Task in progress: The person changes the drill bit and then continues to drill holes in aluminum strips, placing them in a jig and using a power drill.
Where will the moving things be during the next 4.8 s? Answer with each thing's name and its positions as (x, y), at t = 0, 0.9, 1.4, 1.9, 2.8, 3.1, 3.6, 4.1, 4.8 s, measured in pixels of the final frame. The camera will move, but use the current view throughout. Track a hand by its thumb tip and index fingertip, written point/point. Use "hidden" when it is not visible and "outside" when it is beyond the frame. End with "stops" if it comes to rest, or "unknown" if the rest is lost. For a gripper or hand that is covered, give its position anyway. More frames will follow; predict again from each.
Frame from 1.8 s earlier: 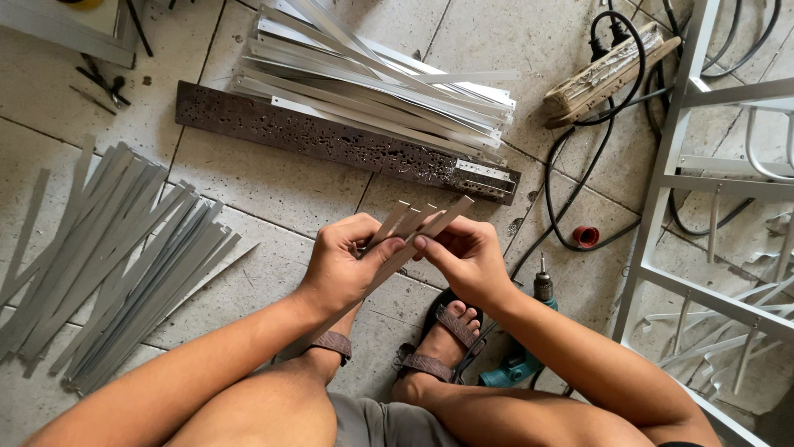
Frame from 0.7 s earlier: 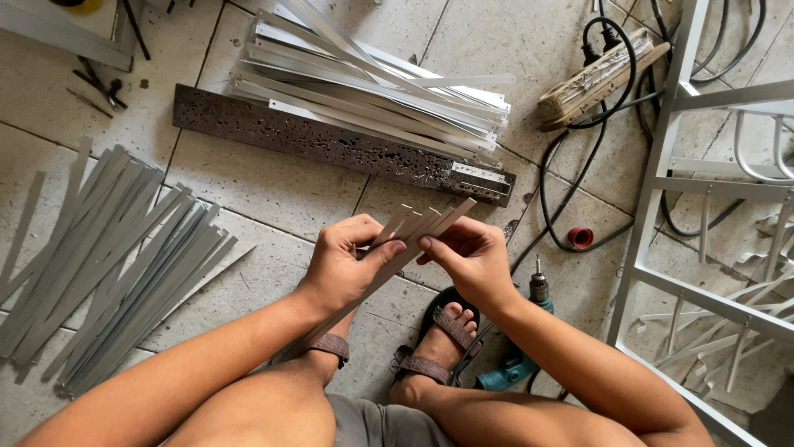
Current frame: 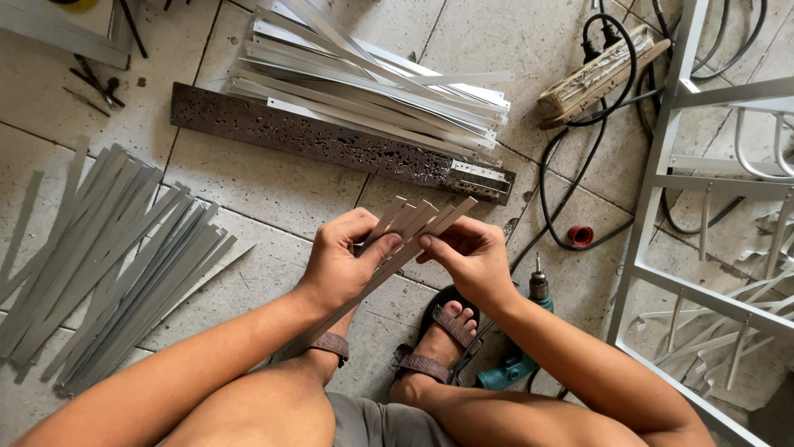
bundle of aluminum strips: (370, 273) (291, 216) (288, 224) (386, 277) (476, 237) (478, 241) (492, 238) (487, 235) (491, 239)
single aluminum strip: hidden (397, 264) (308, 269) (212, 276) stops
left hand: (397, 231)/(394, 240) (321, 158)/(323, 178) (326, 191)/(321, 210) (444, 211)/(451, 238) (490, 236)/(492, 256) (496, 235)/(487, 266) (486, 239)/(497, 235) (493, 225)/(501, 227) (495, 244)/(500, 233)
right hand: (419, 239)/(422, 223) (456, 208)/(458, 201) (348, 240)/(349, 215) (477, 204)/(483, 183) (494, 233)/(498, 228) (496, 235)/(500, 235) (516, 228)/(521, 227) (508, 230)/(523, 212) (508, 241)/(525, 224)

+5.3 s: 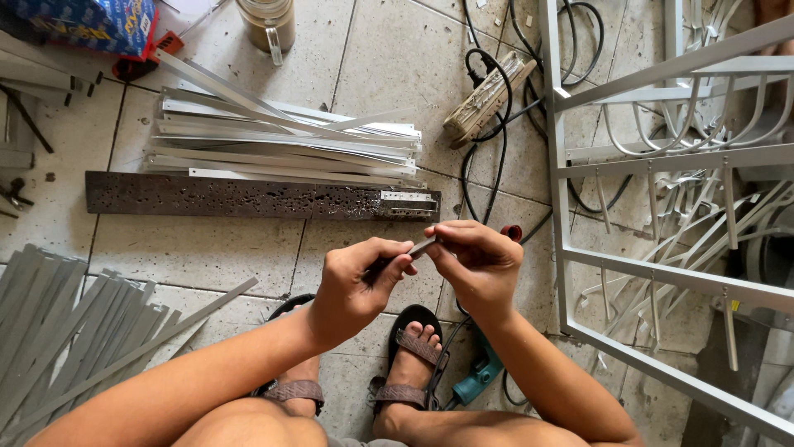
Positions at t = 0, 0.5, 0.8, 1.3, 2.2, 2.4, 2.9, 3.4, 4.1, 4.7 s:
bundle of aluminum strips: (409, 252) (412, 241) (414, 242) (416, 247) (347, 332) (355, 325) (437, 273) (439, 263) (458, 244) (446, 273)
left hand: (411, 254)/(414, 250) (407, 246)/(401, 251) (410, 251)/(404, 256) (417, 252)/(421, 246) (430, 261)/(430, 277) (431, 267)/(429, 282) (356, 308)/(360, 310) (340, 298)/(344, 296) (328, 291)/(337, 289) (447, 271)/(449, 295)
right hand: (427, 246)/(439, 228) (424, 239)/(438, 221) (425, 240)/(438, 222) (425, 248)/(436, 230) (439, 253)/(445, 252) (437, 261)/(443, 254) (520, 245)/(529, 239) (554, 228)/(566, 224) (598, 213)/(610, 208) (454, 268)/(465, 261)

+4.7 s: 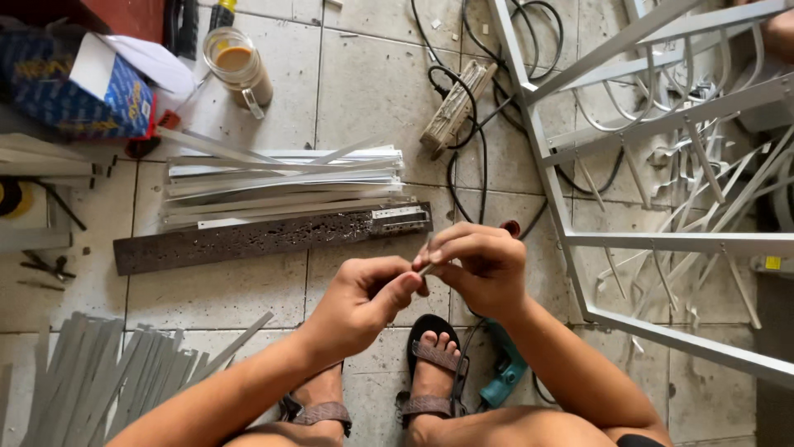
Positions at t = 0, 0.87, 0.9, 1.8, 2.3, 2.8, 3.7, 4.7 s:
bundle of aluminum strips: (416, 276) (271, 270) (269, 267) (291, 245) (297, 243) (297, 236) (296, 236) (292, 242)
teal power drill: (506, 358) (506, 358) (506, 358) (506, 358) (506, 358) (506, 358) (511, 328) (484, 235)
left hand: (416, 273)/(424, 295) (411, 238)/(400, 242) (409, 236)/(399, 239) (360, 241)/(365, 225) (360, 236)/(359, 229) (358, 231)/(352, 234) (357, 227)/(347, 235) (339, 236)/(349, 238)
right hand: (421, 270)/(430, 261) (426, 233)/(428, 222) (425, 231)/(427, 219) (428, 224)/(427, 215) (426, 223)/(424, 214) (445, 225)/(445, 212) (512, 358)/(522, 353) (521, 280)/(527, 226)

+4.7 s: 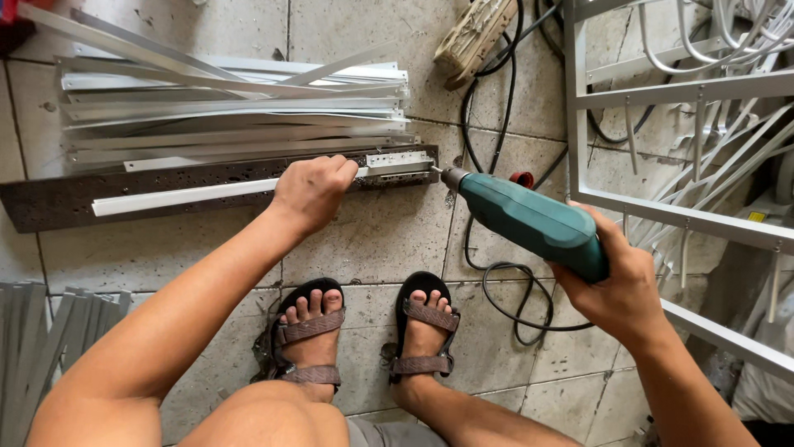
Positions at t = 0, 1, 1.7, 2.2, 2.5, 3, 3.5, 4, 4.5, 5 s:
teal power drill: (531, 223) (522, 210) (499, 203) (499, 204) (503, 196) (505, 186) (505, 184) (503, 186) (498, 188) (494, 198)
right hand: (552, 265)/(575, 206) (546, 258)/(548, 172) (551, 252)/(516, 177) (553, 253)/(520, 180) (559, 246)/(524, 168) (564, 236)/(525, 159) (564, 233)/(524, 158) (563, 238)/(525, 161) (549, 236)/(513, 162) (540, 234)/(510, 166)

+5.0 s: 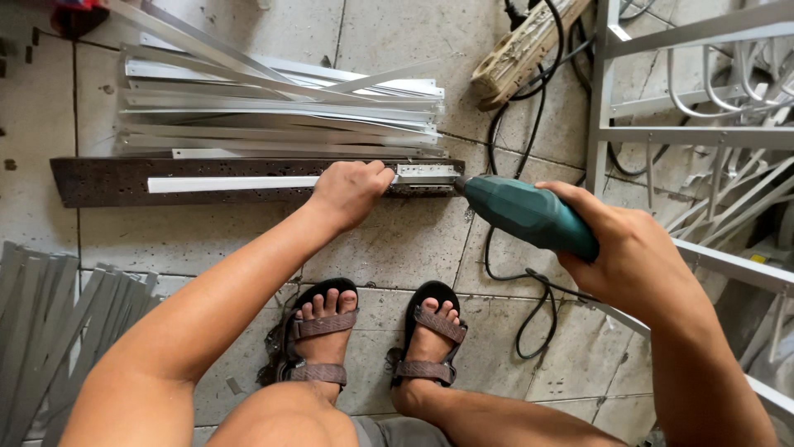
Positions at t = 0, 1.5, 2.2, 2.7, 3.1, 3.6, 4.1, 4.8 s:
bundle of aluminum strips: (301, 183) (355, 236) (281, 190) (437, 277) (439, 277) (430, 285) (447, 297) (447, 301)
teal power drill: (527, 216) (524, 308) stops
left hand: (365, 182)/(375, 186) (354, 195)/(367, 208) (268, 200)/(294, 182) (436, 288)/(442, 262) (450, 281)/(453, 275) (437, 281)/(443, 291) (451, 295)/(449, 311) (454, 300)/(453, 316)
right hand: (566, 255)/(543, 188) (514, 328)/(524, 333) (465, 259)/(453, 249) (448, 272)/(439, 282) (452, 269)/(455, 268) (450, 279)/(454, 273) (460, 293)/(465, 293) (457, 300)/(458, 301)

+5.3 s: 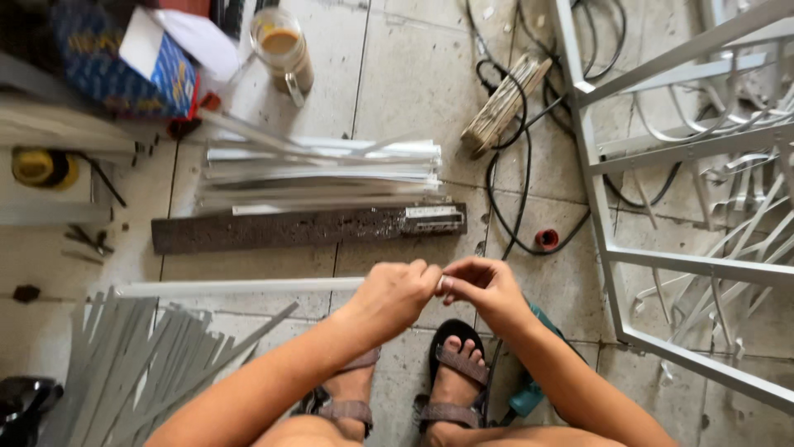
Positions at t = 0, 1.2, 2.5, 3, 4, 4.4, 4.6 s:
bundle of aluminum strips: (279, 287) (325, 286) (325, 228) (331, 227) (328, 235) stops
teal power drill: (536, 348) (536, 348) (536, 348) (536, 348) (592, 299) (524, 255) (527, 251)
left hand: (425, 280)/(426, 284) (401, 284)/(400, 281) (396, 224)/(393, 227) (398, 226)/(395, 226) (379, 230)/(389, 232) stops
right hand: (442, 280)/(441, 271) (458, 277)/(461, 270) (538, 281)/(538, 270) (581, 368)/(582, 360) (617, 355)/(658, 310) (570, 308)/(571, 254) (576, 305)/(578, 251)

